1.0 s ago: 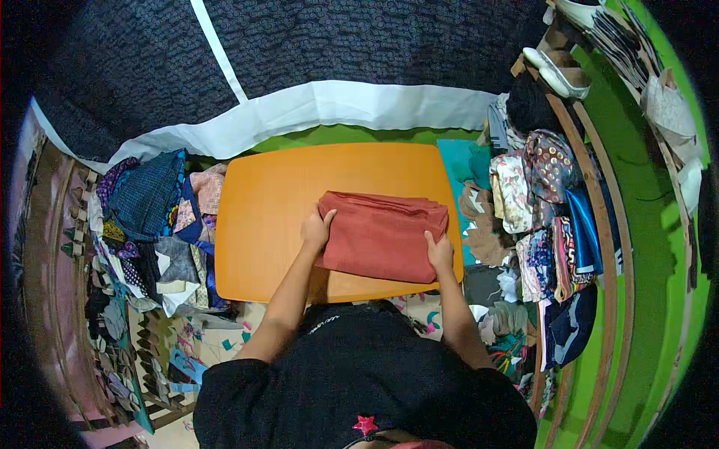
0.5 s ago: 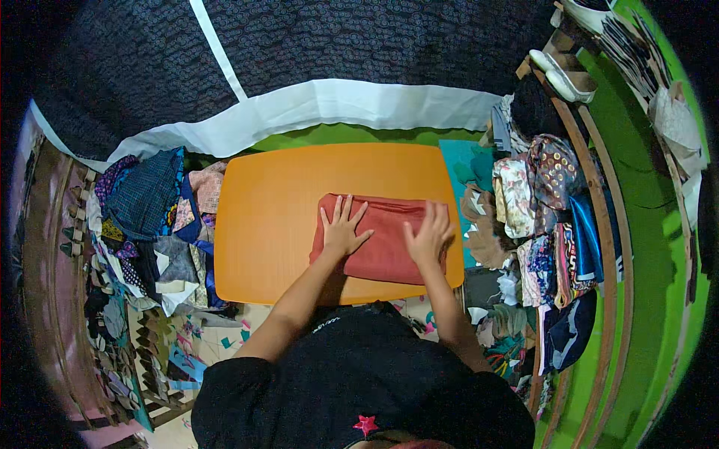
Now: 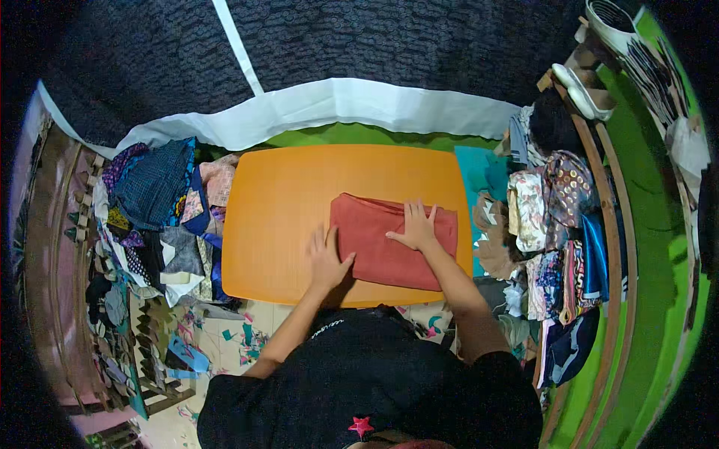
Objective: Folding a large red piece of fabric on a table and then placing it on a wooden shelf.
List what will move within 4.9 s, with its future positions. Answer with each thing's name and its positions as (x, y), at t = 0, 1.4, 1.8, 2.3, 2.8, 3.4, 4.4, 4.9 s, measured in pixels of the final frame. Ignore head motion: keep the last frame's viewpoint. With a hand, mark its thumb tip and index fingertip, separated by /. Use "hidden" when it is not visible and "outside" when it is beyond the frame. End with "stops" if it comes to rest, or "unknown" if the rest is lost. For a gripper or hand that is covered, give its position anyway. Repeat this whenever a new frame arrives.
folded red fabric: (392, 241) (421, 279) (515, 365) (520, 419) (560, 396) (563, 340) (576, 346) (570, 332)
left hand: (354, 257)/(338, 232) (404, 270)/(406, 254) (507, 367)/(539, 319) (552, 415)/(563, 392) (587, 372)/(591, 363) (582, 327)/(594, 300) (557, 347)/(584, 326) (561, 362)/(588, 331)
right hand: (388, 235)/(409, 201) (441, 287)/(445, 281) (496, 392)/(510, 378) (506, 445)/(514, 434) (566, 414)/(570, 401) (582, 361)/(581, 352) (583, 361)/(590, 359) (583, 326)/(601, 320)

